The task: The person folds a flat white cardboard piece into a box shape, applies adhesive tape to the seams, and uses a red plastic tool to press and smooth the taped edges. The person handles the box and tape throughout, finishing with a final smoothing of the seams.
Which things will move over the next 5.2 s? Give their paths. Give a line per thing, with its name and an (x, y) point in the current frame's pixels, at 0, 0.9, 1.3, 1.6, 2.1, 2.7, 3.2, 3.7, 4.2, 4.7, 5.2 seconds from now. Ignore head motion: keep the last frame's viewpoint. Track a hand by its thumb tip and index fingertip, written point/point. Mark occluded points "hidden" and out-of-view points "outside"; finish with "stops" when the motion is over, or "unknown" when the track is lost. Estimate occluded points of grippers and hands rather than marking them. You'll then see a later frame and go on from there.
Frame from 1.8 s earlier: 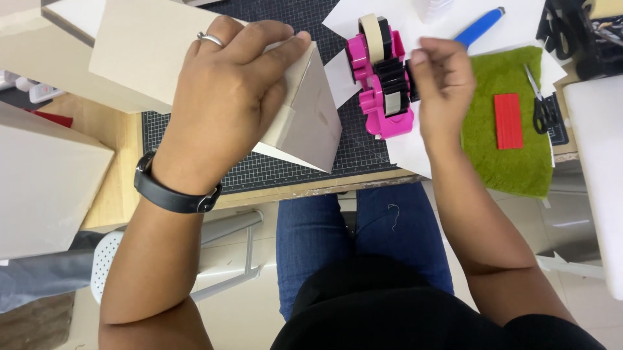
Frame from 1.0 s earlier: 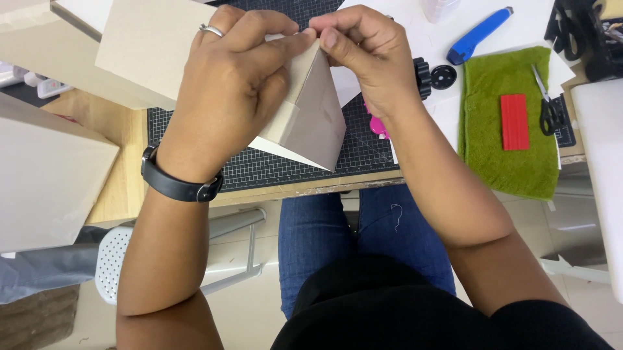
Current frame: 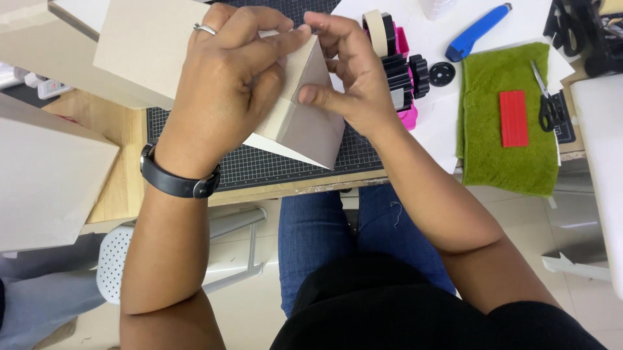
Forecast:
folded white cardboard box: (232, 70) (210, 74) (202, 75) (204, 72) (206, 69) (206, 70) (211, 69) (212, 69) (209, 70) (214, 72) (216, 73)
piece of masking tape: hidden (394, 99) (393, 99) (393, 97) (311, 60) (307, 56) (309, 59) (310, 58) (304, 60) (307, 60) (306, 54)
left hand: (273, 50)/(307, 30) (267, 53)/(301, 32) (260, 54)/(298, 32) (265, 51)/(295, 32) (268, 47)/(297, 31) (281, 49)/(295, 35) (297, 33)/(298, 38) (292, 48)/(295, 34) (283, 57)/(304, 34) (297, 48)/(306, 36) (307, 58)/(302, 45)
right hand: (304, 86)/(317, 15) (400, 98)/(409, 93) (397, 97)/(404, 95) (397, 95)/(401, 96) (345, 75)/(333, 65) (338, 70)/(326, 62) (338, 67)/(327, 62) (326, 58)/(330, 64) (318, 59)/(323, 67) (317, 60)/(320, 69) (326, 49)/(340, 46)

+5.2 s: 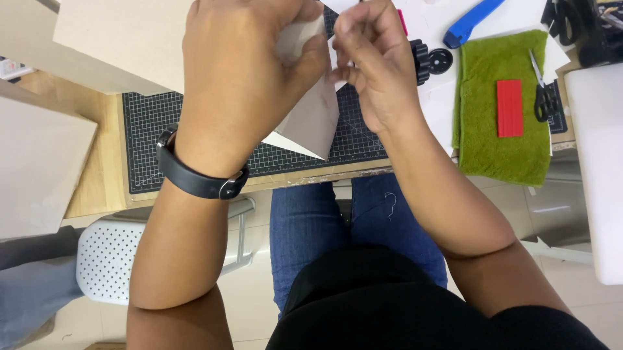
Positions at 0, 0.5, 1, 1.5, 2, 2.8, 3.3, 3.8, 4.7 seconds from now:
folded white cardboard box: (209, 53) (213, 55) (209, 55) (197, 57) (186, 68) (182, 65) stops
pink tape dispenser: (414, 58) (414, 58) (414, 58) (382, 66) (384, 71) (374, 60) stops
piece of masking tape: (311, 34) (309, 37) (312, 35) (304, 36) (300, 44) (297, 34) stops
piece of masking tape: hidden hidden hidden hidden (396, 83) (389, 69) (314, 67) (305, 69) (306, 71)
left hand: (314, 39)/(309, 24) (311, 60)/(309, 23) (298, 45)/(311, 19) (268, 39)/(292, 11) (267, 46)/(288, 21) (262, 39)/(274, 26) (257, 46)/(274, 30) (272, 60)/(277, 32) (271, 79)/(272, 28)
right hand: (333, 30)/(348, 27) (331, 23)/(330, 31) (357, 66)/(367, 44) (430, 31)/(421, 39) (418, 48)/(418, 50) (394, 71)/(397, 72) (345, 85)/(333, 75) (338, 84)/(328, 76) (330, 80)/(327, 74)

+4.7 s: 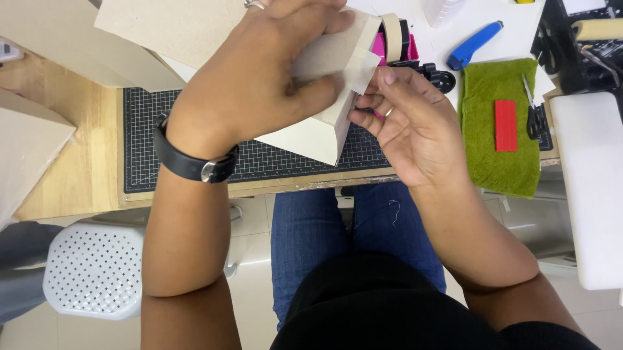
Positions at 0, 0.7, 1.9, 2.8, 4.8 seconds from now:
folded white cardboard box: (248, 53) (244, 54) (258, 53) (264, 58) (268, 58)
red plastic squeegee: (505, 125) (505, 125) (505, 125) (505, 125) (473, 5)
left hand: (335, 73)/(344, 24) (359, 40)/(338, 35) (355, 62)/(344, 46) (383, 67)/(357, 29) (363, 92)/(345, 131)
right hand: (384, 79)/(379, 75) (366, 76)/(373, 79) (361, 77)/(376, 87) (418, 100)/(422, 103) outside

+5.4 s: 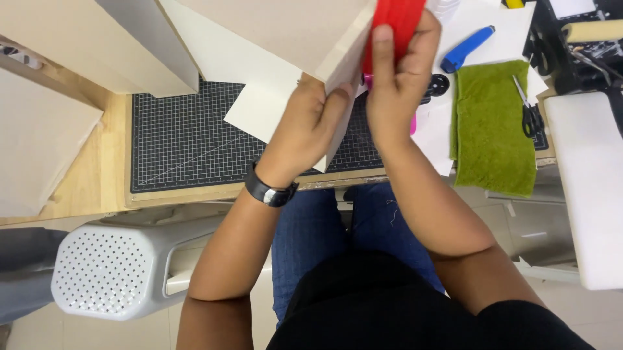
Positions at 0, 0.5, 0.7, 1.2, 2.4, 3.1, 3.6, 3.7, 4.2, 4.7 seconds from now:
folded white cardboard box: (282, 49) (278, 50) (269, 49) (281, 55) (316, 81) (295, 110) (292, 155) (270, 144) (261, 130) (253, 129)
red plastic squeegee: (394, 27) (376, 47) (345, 80) (378, 53) (450, 71) hidden hidden hidden hidden (353, 105)
left hand: (344, 83)/(359, 79) (344, 95)/(337, 117) (335, 98)/(329, 120) (345, 98)/(359, 77) (381, 116)/(383, 95) (384, 171)/(379, 123) (355, 161)/(352, 130) (343, 149)/(344, 117) (336, 128)/(331, 131) (330, 134)/(330, 150)
right hand: (380, 39)/(395, 17) (359, 61)/(366, 43) (351, 78)/(354, 61) (370, 57)/(381, 42) (441, 76)/(441, 65) (379, 101)/(374, 94) (366, 106)/(363, 94) (363, 107)/(361, 94) (346, 108)/(346, 93) (348, 109)/(346, 96)

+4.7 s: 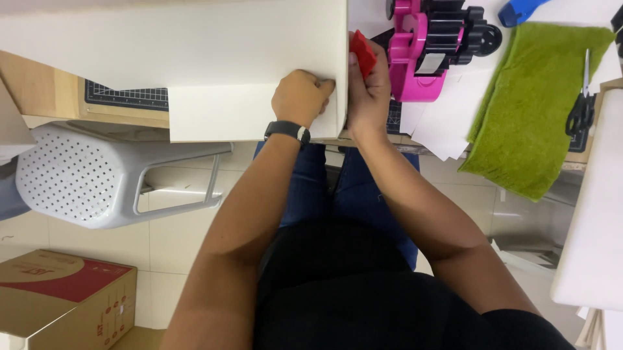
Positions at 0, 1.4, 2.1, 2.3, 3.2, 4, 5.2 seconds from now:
folded white cardboard box: (224, 58) (219, 63) (230, 66) (227, 59) (246, 70) (251, 63) (254, 65)
red plastic squeegee: (362, 53) (357, 65) (354, 68) (357, 66) hidden hidden (492, 116)
left hand: (327, 85)/(322, 106) (323, 101)/(326, 113) (325, 92)/(329, 118) (329, 92)/(330, 117) (326, 96)/(321, 105) (327, 101)/(331, 82) (318, 115)/(335, 95)
right hand: (353, 59)/(356, 38) (352, 69)/(357, 60) (348, 75)/(354, 78) (350, 75)/(355, 76) (351, 77)/(363, 68) (353, 83)/(363, 65) (484, 113)/(513, 103)

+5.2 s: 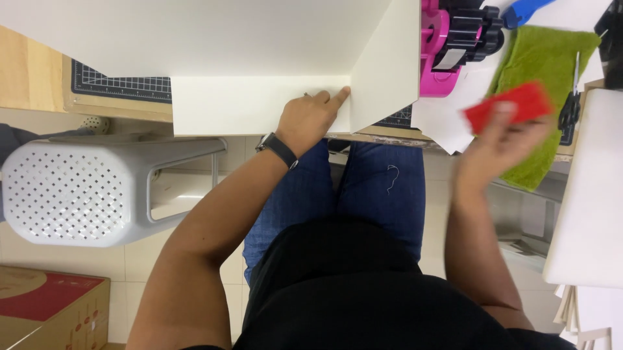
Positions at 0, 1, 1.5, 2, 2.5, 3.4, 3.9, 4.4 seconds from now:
folded white cardboard box: (263, 56) (275, 40) (283, 29) (288, 21) (232, 17) (317, 39) (322, 45) (316, 45)
red plastic squeegee: (506, 107) (524, 114) stops
right hand: (497, 105)/(523, 96) (407, 117)/(404, 105) (493, 33)/outside (440, 76)/outside (312, 148)/(382, 46) (416, 75)/(455, 12) (415, 77)/(451, 9) (446, 62)/(444, 14)

